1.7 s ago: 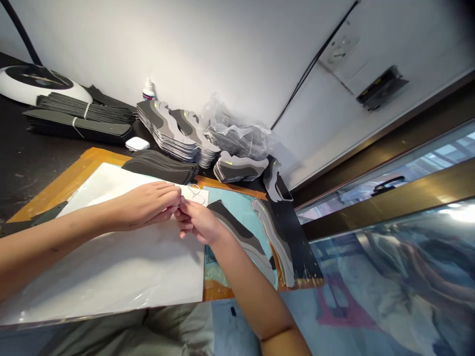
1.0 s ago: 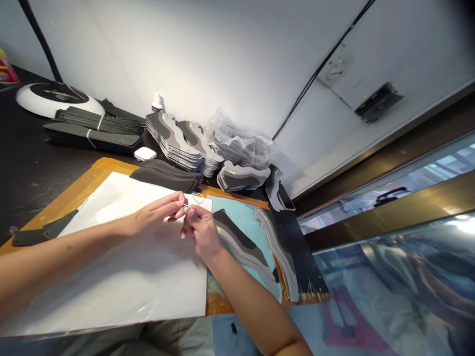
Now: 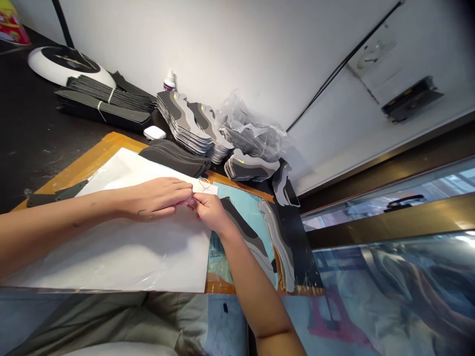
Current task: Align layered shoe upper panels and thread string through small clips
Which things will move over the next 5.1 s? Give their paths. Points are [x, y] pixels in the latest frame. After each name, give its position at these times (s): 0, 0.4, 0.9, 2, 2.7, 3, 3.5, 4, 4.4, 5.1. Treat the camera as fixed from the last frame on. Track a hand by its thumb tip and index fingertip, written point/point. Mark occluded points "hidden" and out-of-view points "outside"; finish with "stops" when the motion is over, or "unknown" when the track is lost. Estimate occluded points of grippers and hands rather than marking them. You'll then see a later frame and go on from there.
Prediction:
small silver metal clip: [189, 202] [176, 208] [193, 200] [186, 204] [185, 208] [182, 212] [198, 184] [193, 188] [186, 200] [186, 202]
left hand: [186, 214]/[181, 209] [180, 209]/[169, 207] [194, 192]/[192, 194] [185, 197]/[184, 201] [179, 201]/[181, 204] [182, 202]/[181, 202] [194, 186]/[191, 186] [193, 185]/[185, 192] [189, 194]/[180, 200] [189, 198]/[182, 204]
right hand: [188, 199]/[192, 210] [173, 211]/[182, 222] [199, 195]/[192, 209] [188, 194]/[192, 213] [182, 197]/[190, 215] [180, 203]/[185, 216] [202, 180]/[192, 195] [194, 187]/[194, 183] [186, 195]/[189, 199] [180, 208]/[199, 208]

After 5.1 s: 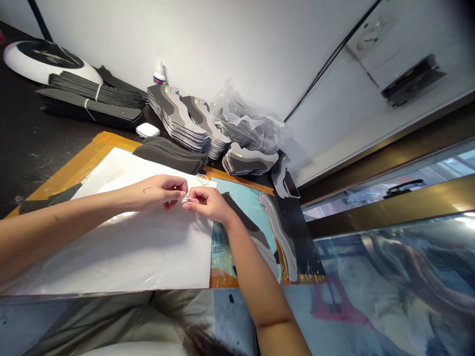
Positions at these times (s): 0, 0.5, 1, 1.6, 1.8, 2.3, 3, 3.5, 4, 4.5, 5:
small silver metal clip: [185, 200] [186, 199] [186, 193] [181, 168] [185, 169] [186, 173] [186, 169] [180, 167] [176, 168] [176, 164] [182, 175]
left hand: [188, 195]/[181, 202] [191, 201]/[173, 208] [188, 191]/[169, 198] [182, 164]/[180, 178] [185, 166]/[181, 178] [188, 175]/[172, 183] [185, 167]/[180, 178] [179, 163]/[176, 175] [179, 165]/[166, 178] [174, 157]/[171, 171] [181, 170]/[173, 182]
right hand: [179, 206]/[199, 205] [174, 203]/[193, 206] [191, 188]/[186, 184] [171, 190]/[189, 161] [167, 190]/[190, 164] [179, 185]/[185, 164] [181, 184]/[190, 158] [184, 194]/[185, 167] [173, 191]/[158, 181] [173, 167]/[171, 173] [187, 174]/[188, 186]

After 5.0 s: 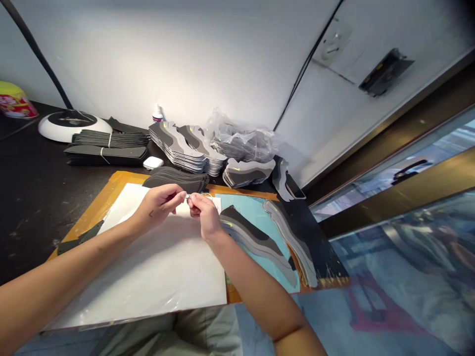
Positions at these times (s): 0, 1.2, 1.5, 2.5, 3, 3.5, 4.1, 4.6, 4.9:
small silver metal clip: [187, 198] [179, 192] [178, 195] [177, 191] [176, 189] [175, 187] [180, 192] [177, 193] [175, 187]
left hand: [185, 194]/[180, 206] [179, 188]/[176, 195] [178, 189]/[177, 196] unknown
right hand: [190, 196]/[194, 207] [195, 209]/[187, 197] [193, 208]/[189, 201] [203, 197]/[180, 195] [200, 192]/[171, 188] [200, 192]/[173, 189] [208, 189]/[189, 193] [197, 197]/[176, 203] [202, 187]/[174, 185]

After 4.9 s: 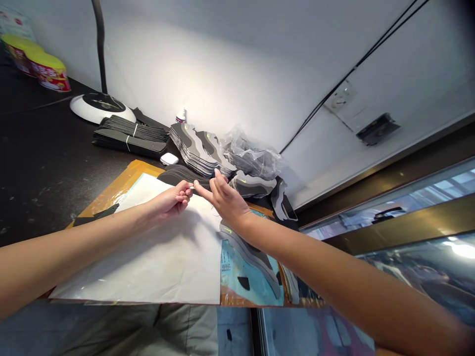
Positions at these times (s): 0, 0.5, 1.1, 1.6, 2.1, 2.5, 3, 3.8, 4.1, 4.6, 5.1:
small silver metal clip: [191, 187] [191, 184] [190, 184] [204, 218] [207, 213] [198, 193] [201, 195] [201, 199] [205, 201] [204, 208] [206, 206]
left hand: [192, 188]/[187, 188] [188, 180]/[185, 188] [194, 189]/[184, 187] [209, 224]/[197, 227] [204, 217]/[198, 222] [196, 197]/[195, 209] [205, 195]/[198, 203] [201, 197]/[194, 207] [204, 200]/[197, 210] [198, 205]/[202, 209] [209, 206]/[205, 211]
right hand: [217, 192]/[191, 185] [216, 191]/[198, 181] [217, 192]/[194, 181] [218, 211]/[209, 223] [208, 224]/[215, 219] [201, 199]/[197, 204] [211, 205]/[203, 202] [225, 208]/[209, 199] [219, 211]/[211, 203] [208, 207]/[204, 212] [209, 206]/[206, 212]

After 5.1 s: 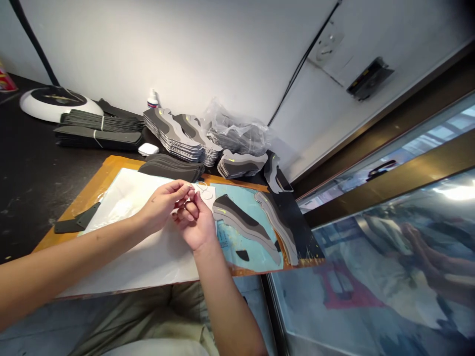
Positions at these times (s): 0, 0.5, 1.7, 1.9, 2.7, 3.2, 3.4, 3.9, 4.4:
small silver metal clip: [190, 191] [185, 190] [186, 186] [186, 185] [188, 184] [191, 186] [187, 185] [194, 197] [194, 208]
left hand: [193, 189]/[190, 196] [188, 185]/[184, 194] [184, 187]/[179, 193] [182, 187]/[180, 192] [188, 181]/[183, 192] [189, 184]/[185, 193] [183, 184]/[183, 189] [182, 200]/[188, 205] [190, 213]/[182, 217]
right hand: [195, 190]/[191, 197] [191, 191]/[188, 200] [193, 197]/[196, 201] [197, 197]/[202, 203] [184, 206]/[186, 215] [198, 201]/[196, 206] [202, 198]/[197, 199] [206, 191]/[202, 200] [189, 186]/[200, 197]

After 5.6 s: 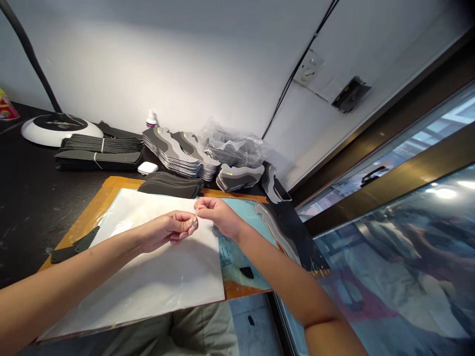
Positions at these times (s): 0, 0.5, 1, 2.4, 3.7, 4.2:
small silver metal clip: [194, 222] [195, 213] [183, 204] [190, 203] [190, 207] [195, 222]
left hand: [197, 232]/[185, 233] [191, 223]/[188, 222] [183, 209]/[177, 211] [191, 207]/[182, 216] [188, 206]/[186, 216] [182, 229]/[184, 231]
right hand: [194, 214]/[204, 213] [198, 204]/[207, 213] [187, 201]/[195, 211] [194, 201]/[209, 209] [214, 213]/[207, 219] [208, 215]/[199, 227]

